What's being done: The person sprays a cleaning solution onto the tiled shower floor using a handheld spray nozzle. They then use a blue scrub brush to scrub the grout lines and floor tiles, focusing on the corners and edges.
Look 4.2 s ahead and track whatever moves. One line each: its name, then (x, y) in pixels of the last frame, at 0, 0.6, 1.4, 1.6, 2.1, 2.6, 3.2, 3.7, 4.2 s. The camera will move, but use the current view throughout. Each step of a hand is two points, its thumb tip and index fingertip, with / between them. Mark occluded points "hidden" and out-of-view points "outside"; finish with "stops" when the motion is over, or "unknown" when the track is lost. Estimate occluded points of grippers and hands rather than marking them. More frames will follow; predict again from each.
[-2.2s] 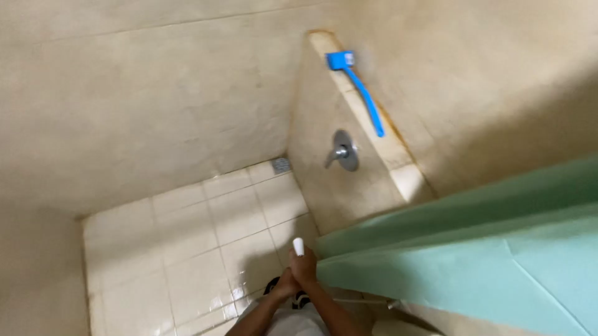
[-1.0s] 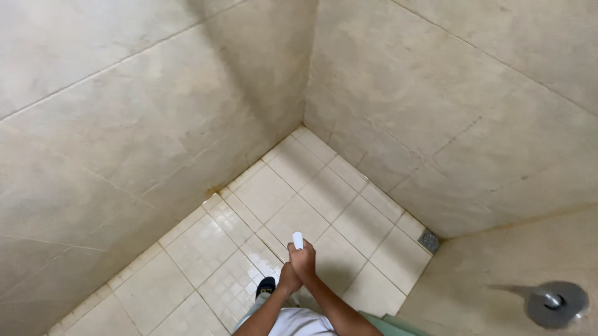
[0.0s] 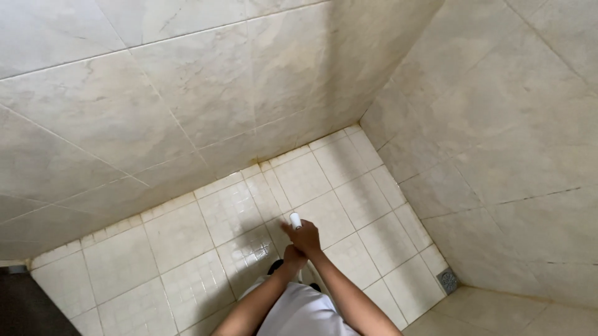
white handheld spray nozzle with hose: (295, 221) (308, 221) (316, 226) (320, 227) (321, 230) (318, 219) (315, 213) (318, 210) (321, 211)
left hand: (311, 249)/(308, 244) (318, 263)/(318, 257) (327, 266)/(325, 265) (328, 268)/(328, 267) (330, 267)/(331, 264) (318, 261)/(320, 255) (311, 252)/(316, 245) (312, 250)/(314, 246) (315, 245)/(321, 234)
right hand: (281, 224)/(292, 234) (302, 223)/(305, 228) (310, 226)/(316, 230) (313, 227)/(319, 232) (316, 229)/(320, 234) (312, 217)/(316, 224) (309, 208)/(311, 215) (312, 206)/(315, 212) (317, 204)/(318, 212)

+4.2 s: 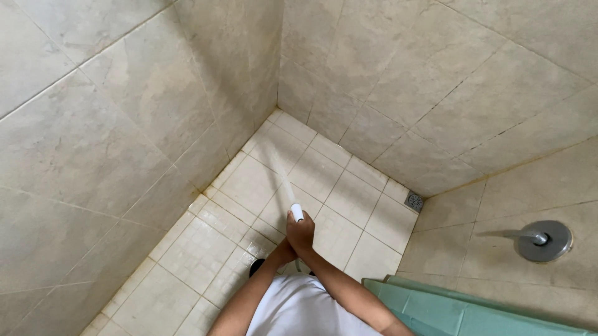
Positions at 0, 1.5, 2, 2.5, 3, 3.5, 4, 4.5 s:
white handheld spray nozzle with hose: (297, 213) (307, 212) (321, 214) (336, 220) (351, 228) (352, 234) (363, 240) (379, 252)
left hand: (308, 246)/(308, 233) (313, 246)/(313, 232) (321, 251)/(323, 238) (335, 257)/(333, 243) (338, 266)/(338, 261) (335, 269)/(337, 264) (345, 274)/(347, 272) (355, 284)/(359, 280)
right hand: (289, 211)/(294, 217) (301, 208)/(304, 217) (316, 211)/(317, 217) (333, 216)/(334, 222) (348, 223)/(346, 234) (349, 228)/(345, 238) (361, 234)/(357, 243) (378, 245)/(373, 254)

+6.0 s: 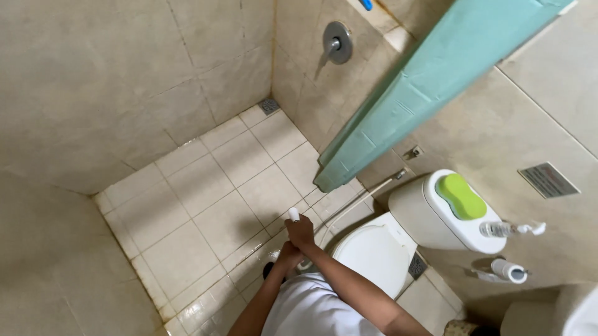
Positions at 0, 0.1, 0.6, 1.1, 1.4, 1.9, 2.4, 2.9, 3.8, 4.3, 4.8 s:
white handheld spray nozzle with hose: (294, 215) (298, 216) (320, 223) (330, 226) (330, 225) (324, 221) (326, 219) (329, 222) (323, 226) (319, 223) (314, 220)
left hand: (307, 249)/(304, 253) (311, 254)/(308, 257) (328, 261)/(324, 264) (338, 265)/(337, 262) (340, 264)/(340, 258) (338, 257)/(334, 246) (336, 258)/(335, 257) (335, 267)/(336, 265) (333, 268)/(333, 269) (331, 262)/(330, 263) (327, 263)/(327, 261)
right hand: (287, 219)/(290, 224) (291, 220)/(295, 226) (314, 226)/(317, 233) (327, 228)/(328, 231) (326, 227)/(329, 230) (322, 224)/(324, 226) (322, 221)/(325, 224) (323, 224)/(327, 229) (318, 228)/(322, 235) (315, 227)/(318, 228) (311, 223)/(314, 227)

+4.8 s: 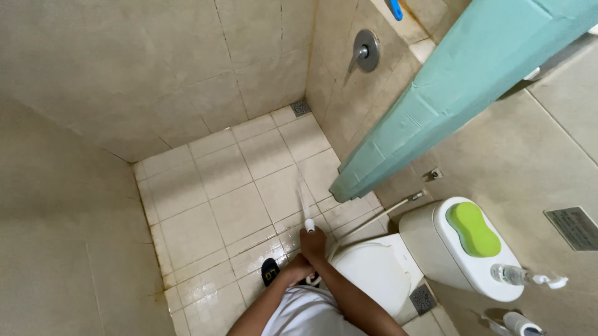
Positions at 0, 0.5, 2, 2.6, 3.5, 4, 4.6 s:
white handheld spray nozzle with hose: (309, 226) (301, 233) (254, 248) (266, 254) (252, 255) (240, 258) (238, 259)
left hand: (314, 271)/(316, 269) (311, 273)/(311, 272) (275, 278)/(274, 276) (283, 291)/(282, 289) (275, 296)/(275, 292) (269, 293)/(268, 288) (266, 300)/(264, 301)
right hand: (304, 227)/(307, 232) (295, 235)/(298, 239) (246, 252)/(249, 252) (259, 259)/(265, 260) (245, 262)/(251, 261) (233, 266)/(239, 264) (231, 266)/(238, 268)

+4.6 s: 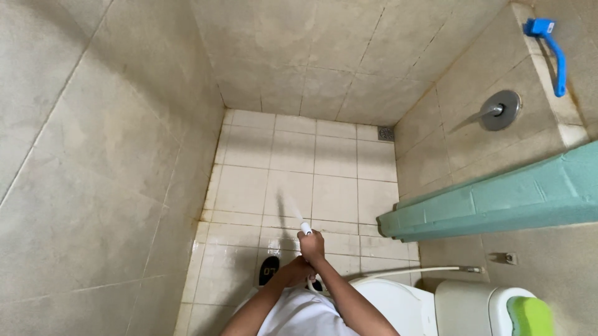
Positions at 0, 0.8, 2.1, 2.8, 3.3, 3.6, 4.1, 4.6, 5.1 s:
white handheld spray nozzle with hose: (306, 230) (285, 231) (277, 234) (280, 233) (283, 231) (288, 231) (292, 230) stops
left hand: (312, 278)/(309, 278) (302, 274)/(302, 275) (296, 276)/(298, 272) (297, 275)/(298, 267) (301, 267)/(301, 258) (303, 264)/(302, 256) (304, 261)/(303, 255) stops
right hand: (301, 232)/(304, 237) (280, 236)/(285, 243) (272, 239)/(276, 244) (274, 238)/(278, 240) (277, 236)/(280, 237) (281, 234)/(284, 236) (286, 233)/(291, 237) stops

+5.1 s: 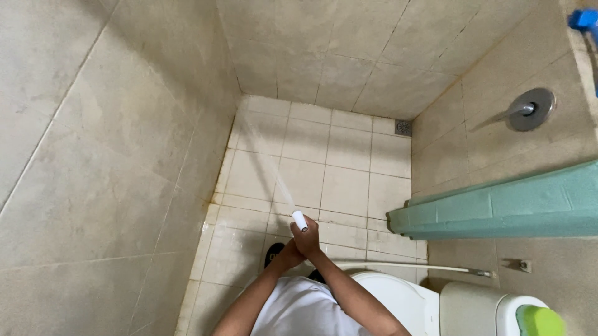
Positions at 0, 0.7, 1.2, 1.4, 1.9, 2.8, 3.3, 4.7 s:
white handheld spray nozzle with hose: (300, 221) (299, 221) (307, 221) (314, 223) (358, 244) (390, 283) (384, 272) (377, 269)
left hand: (311, 251)/(311, 244) (311, 253)/(311, 239) (315, 256)/(316, 245) (320, 261)/(323, 251) (346, 283)/(349, 277) (344, 279)/(350, 275) (324, 270)/(330, 266) (355, 298)/(359, 296)
right hand: (292, 223)/(298, 228) (294, 222)/(297, 226) (302, 223)/(305, 227) (310, 225)/(313, 230) (355, 245)/(355, 248) (383, 279)/(386, 281) (377, 269)/(374, 272) (374, 267)/(371, 270)

